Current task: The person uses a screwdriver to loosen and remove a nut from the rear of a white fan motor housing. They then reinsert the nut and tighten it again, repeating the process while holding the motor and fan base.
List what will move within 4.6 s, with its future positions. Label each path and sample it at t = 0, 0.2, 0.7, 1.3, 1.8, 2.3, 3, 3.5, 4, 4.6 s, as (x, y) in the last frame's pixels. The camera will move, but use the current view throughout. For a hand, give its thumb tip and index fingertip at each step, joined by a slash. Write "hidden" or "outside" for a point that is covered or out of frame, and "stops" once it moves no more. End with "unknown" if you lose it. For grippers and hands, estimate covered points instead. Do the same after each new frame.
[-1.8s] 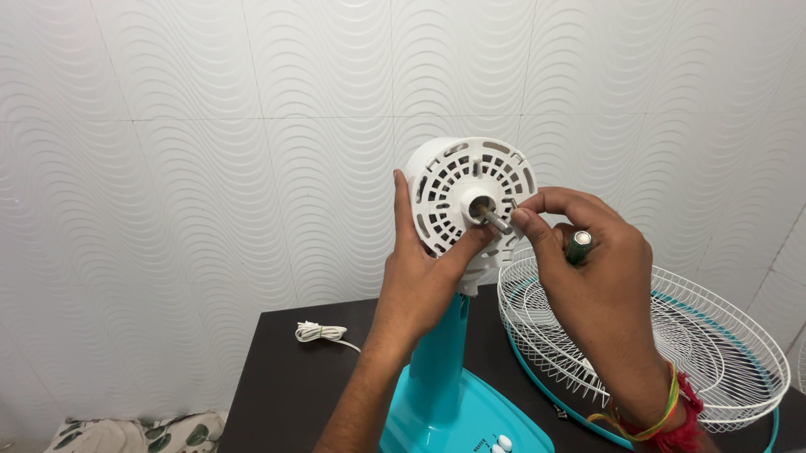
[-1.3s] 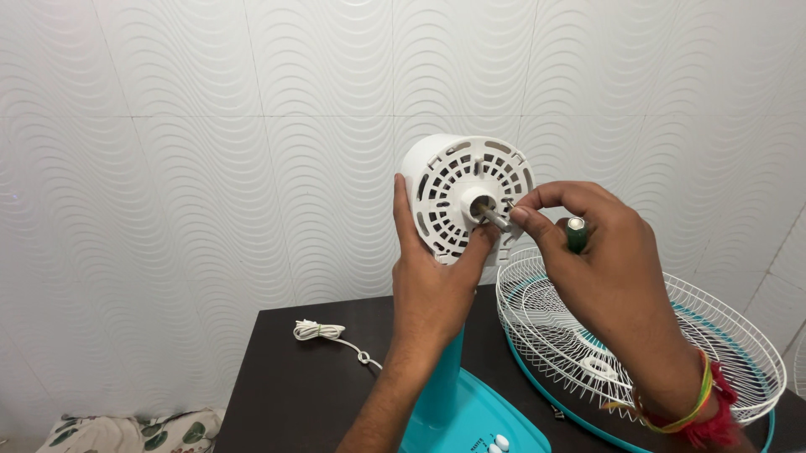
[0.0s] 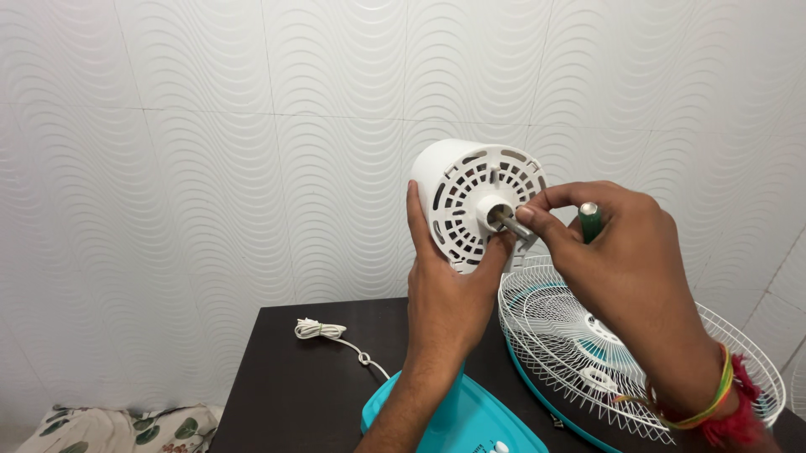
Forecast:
green-handled screwdriver: (591, 226) (582, 231) (597, 221) (599, 223) (638, 230) (672, 235) (588, 239) (585, 238) (581, 242) (563, 244)
right hand: (520, 213)/(536, 214) (524, 210)/(533, 204) (528, 209)/(535, 202) (532, 209)/(534, 195) (578, 201)/(611, 186) (649, 239)/(663, 222) (616, 258)/(632, 234) (610, 254)/(619, 234) (606, 256)/(609, 235) (587, 261)/(583, 221)

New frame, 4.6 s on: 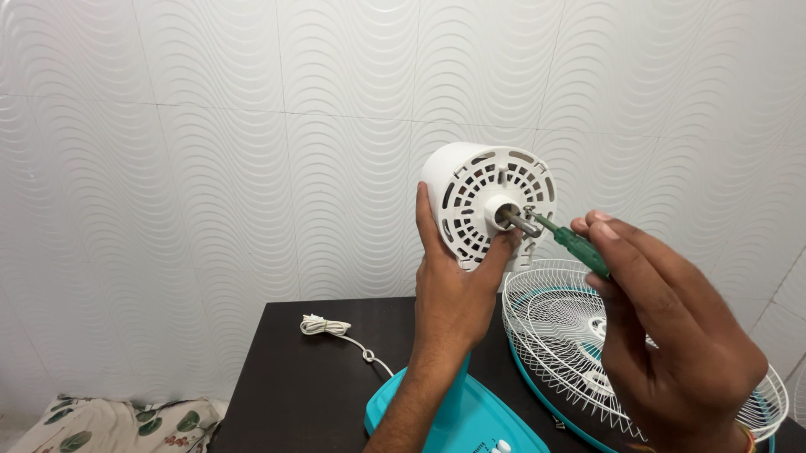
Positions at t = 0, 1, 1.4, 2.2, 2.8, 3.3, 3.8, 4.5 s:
green-handled screwdriver: (573, 243) (587, 226) (589, 227) (591, 225) (587, 226) (587, 222) (591, 221) (580, 228)
left hand: (513, 234)/(418, 188) (511, 233)/(416, 184) (511, 231)/(418, 183) (491, 236)/(421, 183) (444, 229)/(430, 198) (443, 232)/(428, 191) stops
right hand: (596, 260)/(594, 220) (619, 245)/(651, 224) (621, 243)/(626, 220) (621, 245)/(628, 218) (617, 249)/(624, 222) (640, 246)/(628, 208) (628, 242)/(640, 209) (603, 268)/(624, 236)

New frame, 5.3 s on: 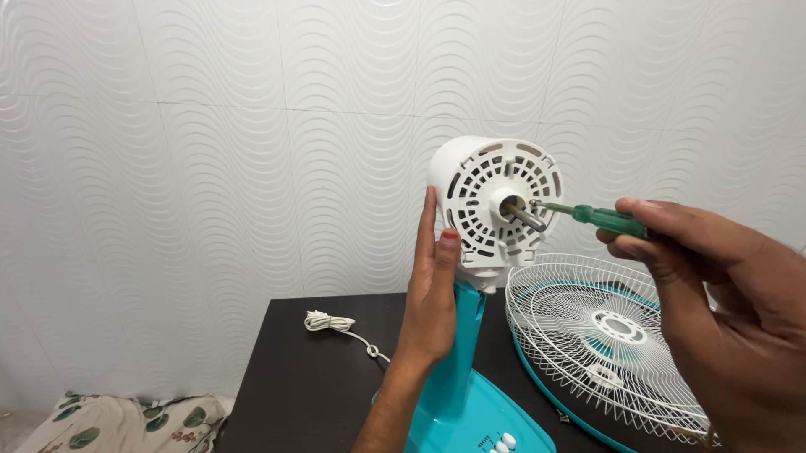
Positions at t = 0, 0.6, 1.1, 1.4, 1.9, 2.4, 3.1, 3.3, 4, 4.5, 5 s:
right hand: (639, 238)/(636, 210) (622, 234)/(624, 206) (623, 232)/(642, 196) (622, 239)/(624, 190) (618, 226)/(642, 203) (635, 232)/(635, 192) (618, 236)/(632, 191) (617, 242)/(619, 204) (617, 240)/(620, 197) (620, 220)/(646, 191) (632, 230)/(631, 194)

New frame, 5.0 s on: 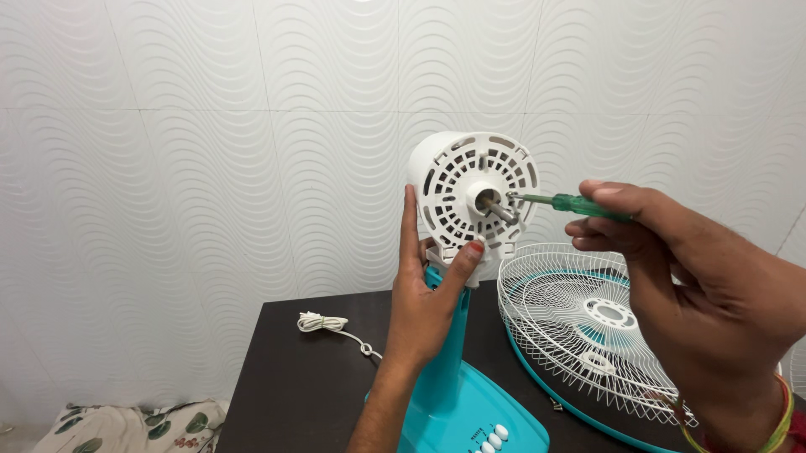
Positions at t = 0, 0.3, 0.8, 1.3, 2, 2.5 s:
right hand: (608, 212)/(604, 175) (575, 223)/(602, 189) (599, 222)/(593, 183) (569, 222)/(594, 186) (602, 220)/(605, 187) (591, 216)/(615, 172)

